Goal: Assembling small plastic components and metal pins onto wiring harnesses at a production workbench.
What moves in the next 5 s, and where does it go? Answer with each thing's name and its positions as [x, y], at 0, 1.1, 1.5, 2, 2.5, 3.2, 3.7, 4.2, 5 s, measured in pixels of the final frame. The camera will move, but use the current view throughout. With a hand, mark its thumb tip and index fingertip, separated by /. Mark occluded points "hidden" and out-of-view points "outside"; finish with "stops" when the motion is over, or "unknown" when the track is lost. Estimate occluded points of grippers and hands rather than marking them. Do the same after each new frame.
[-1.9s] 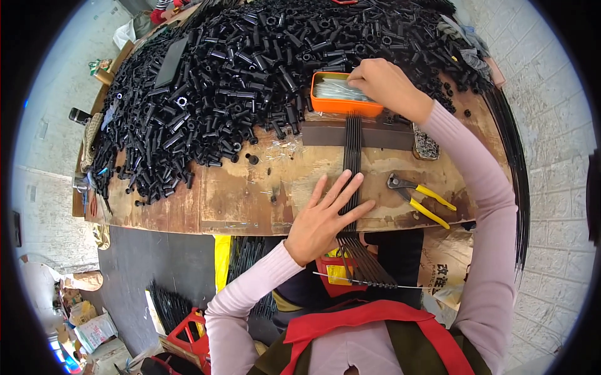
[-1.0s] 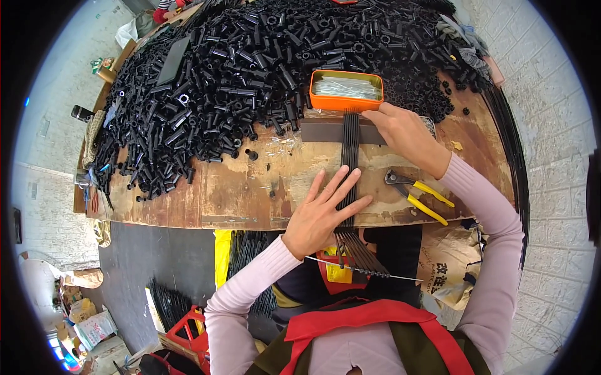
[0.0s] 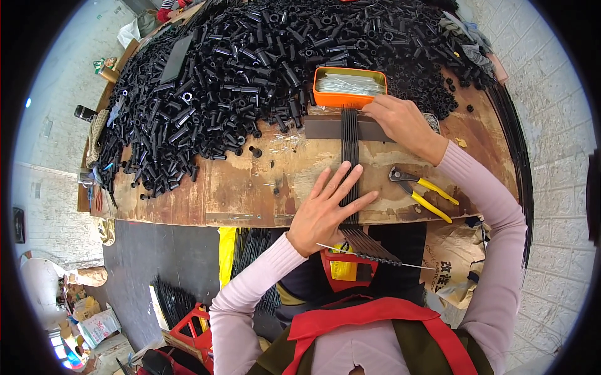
bundle of thin black rods: [350, 178] [350, 178] [351, 177] [350, 176] [350, 177] [348, 219] stops
thin silver wire: [358, 110] [359, 108] [357, 110] [348, 110] [347, 111] [348, 115] [348, 114] stops
thin silver wire: hidden hidden hidden hidden [341, 68] [359, 120] [356, 120] [354, 120] [346, 120]
left hand: [340, 214]/[377, 191] [345, 214]/[379, 192] [339, 217]/[381, 193] [342, 211]/[381, 192] [342, 221]/[379, 188] [330, 225]/[373, 200] stops
right hand: [374, 117]/[370, 110] [381, 113]/[374, 107] [380, 116]/[373, 110] [366, 111]/[362, 105] [356, 76]/[358, 75] [384, 124]/[370, 114] [383, 125]/[369, 116] [375, 121]/[365, 112] [361, 117]/[354, 109]

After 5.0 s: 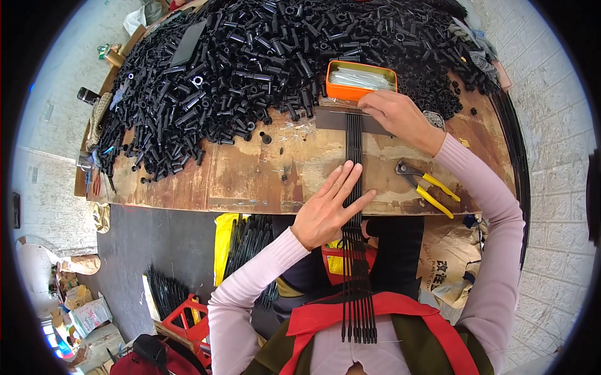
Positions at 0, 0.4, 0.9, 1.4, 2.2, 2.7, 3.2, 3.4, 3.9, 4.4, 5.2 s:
bundle of thin black rods: [353, 212] [353, 213] [354, 201] [419, 273] [407, 266] [366, 249] [354, 247] [355, 246] [358, 231] [362, 243] [353, 230]
left hand: [339, 216]/[376, 190] [338, 216]/[376, 189] [359, 167]/[374, 141] [390, 276]/[397, 275] [396, 259]/[409, 235] [369, 253]/[373, 248] [358, 253]/[363, 246] [357, 257]/[361, 250] [344, 276]/[349, 266] [263, 205]/[269, 196] [203, 104]/[201, 89]
right hand: [370, 111]/[364, 104] [377, 112]/[370, 103] [361, 262]/[336, 231] [552, 288]/[473, 198] [522, 152]/[484, 169] [394, 189]/[376, 202] [358, 209]/[346, 209] [357, 205]/[348, 194] [354, 242]/[347, 225] [358, 239]/[352, 226] [349, 238]/[343, 229]

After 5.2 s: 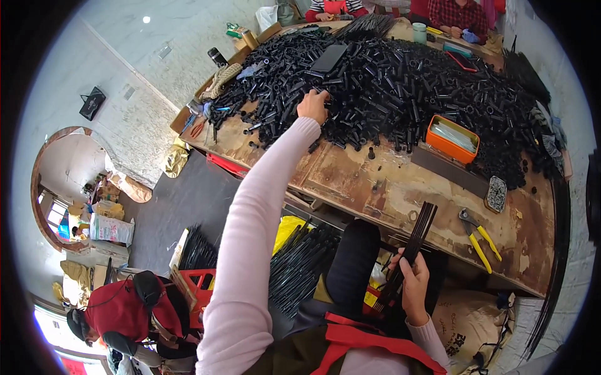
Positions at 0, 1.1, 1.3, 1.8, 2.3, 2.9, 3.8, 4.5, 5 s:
bundle of thin black rods: [408, 255] [411, 260] [402, 260] [371, 339] [372, 337] stops
long black plastic sleeve: [319, 94] [377, 153] [419, 193] [341, 253] [350, 257] [355, 273] [356, 272] [357, 271] [354, 276]
left hand: [324, 112]/[327, 99] [390, 161]/[384, 156] [435, 210]/[432, 208] [356, 237]/[358, 237] [361, 243]/[368, 243] [366, 260]/[376, 256] [371, 264]/[376, 261] [372, 265]/[376, 262] [366, 261]/[377, 262]
right hand: [403, 260]/[401, 252] [408, 258]/[405, 249] [414, 252]/[397, 247] [373, 296]/[372, 290] stops

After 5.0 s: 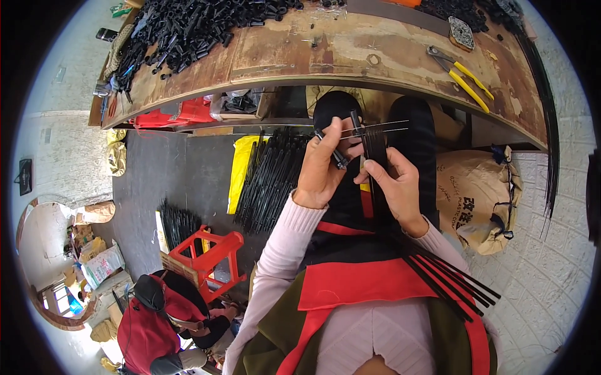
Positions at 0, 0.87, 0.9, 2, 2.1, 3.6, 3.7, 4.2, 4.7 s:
long black plastic sleeve: [332, 150] [334, 154] [334, 153] [324, 122] [349, 95] [354, 106] [355, 105] [357, 102] [358, 107]
left hand: [339, 125]/[352, 124] [354, 139]/[358, 124] [355, 139]/[359, 124] [330, 89]/[353, 82] [354, 67]/[375, 68] [356, 111]/[359, 95] [354, 114]/[356, 97] [357, 112]/[353, 94] [359, 117]/[364, 102]
right hand: [367, 164]/[364, 160] [377, 158]/[371, 155] [376, 159]/[370, 157] [375, 164]/[361, 150] [375, 166]/[362, 152] [373, 161]/[361, 145] [374, 161]/[361, 144] [374, 157]/[361, 141] [378, 157]/[363, 142]

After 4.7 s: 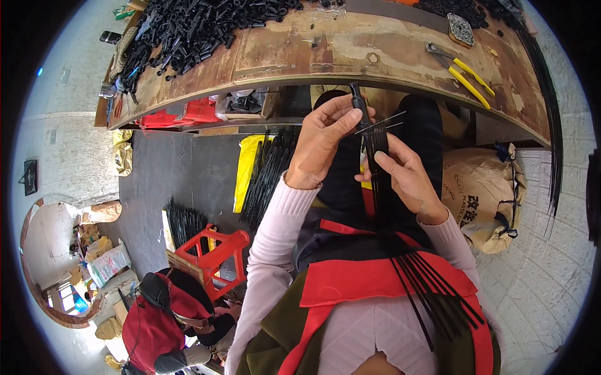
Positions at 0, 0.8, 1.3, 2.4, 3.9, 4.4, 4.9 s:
bundle of thin black rods: [386, 214] [384, 214] [385, 213] [357, 197] [353, 159] [350, 154] [344, 162]
thin silver wire: [378, 123] [377, 125] [375, 125] [371, 131] [359, 112] stops
thin silver wire: [379, 129] [378, 130] [377, 131] [372, 136] [363, 116] stops
long black plastic sleeve: [360, 104] [355, 108] [353, 110] [336, 113] [325, 102] [339, 78] [338, 85]
left hand: [360, 113]/[366, 99] [349, 132]/[344, 123] [353, 134]/[347, 99] [342, 151]/[346, 125] [338, 141]/[338, 111] [335, 124]/[334, 103] [360, 135]/[351, 114]
right hand: [379, 153]/[365, 138] [375, 156]/[360, 139] [374, 155]/[360, 148] [363, 165]/[352, 141] [359, 150]/[360, 147] [361, 138]/[359, 131] [356, 145]/[362, 135]

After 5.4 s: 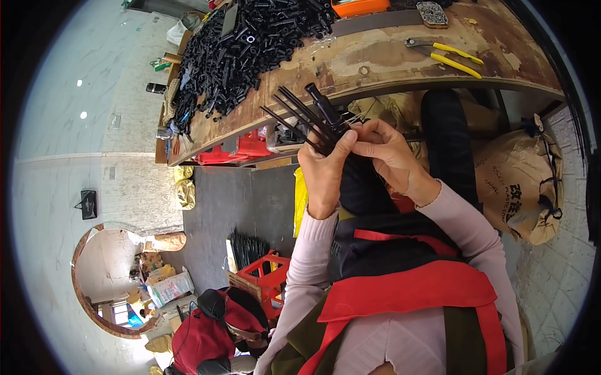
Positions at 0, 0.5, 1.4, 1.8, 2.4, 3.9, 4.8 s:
bundle of thin black rods: [347, 164] [349, 164] [347, 164] [348, 159] [364, 115] [367, 178] [367, 174]
long black plastic sleeve: [325, 107] [329, 109] [327, 117] [332, 117] [367, 98] [374, 136] [373, 136]
yellow-handled pliers: [442, 54] [442, 54] [442, 54] [442, 54] [433, 48] [434, 183] [428, 187]
left hand: [351, 133]/[347, 125] [359, 138]/[361, 128] [359, 143]/[364, 136] [365, 142]/[366, 132] [385, 117]/[388, 111] [386, 176]/[405, 149] [389, 171]/[396, 179]
right hand: [357, 144]/[362, 130] [363, 153]/[368, 139] [361, 152]/[351, 139] [365, 149]/[349, 137] [450, 64]/[446, 42] [447, 204]/[442, 174] [439, 175]/[447, 213]

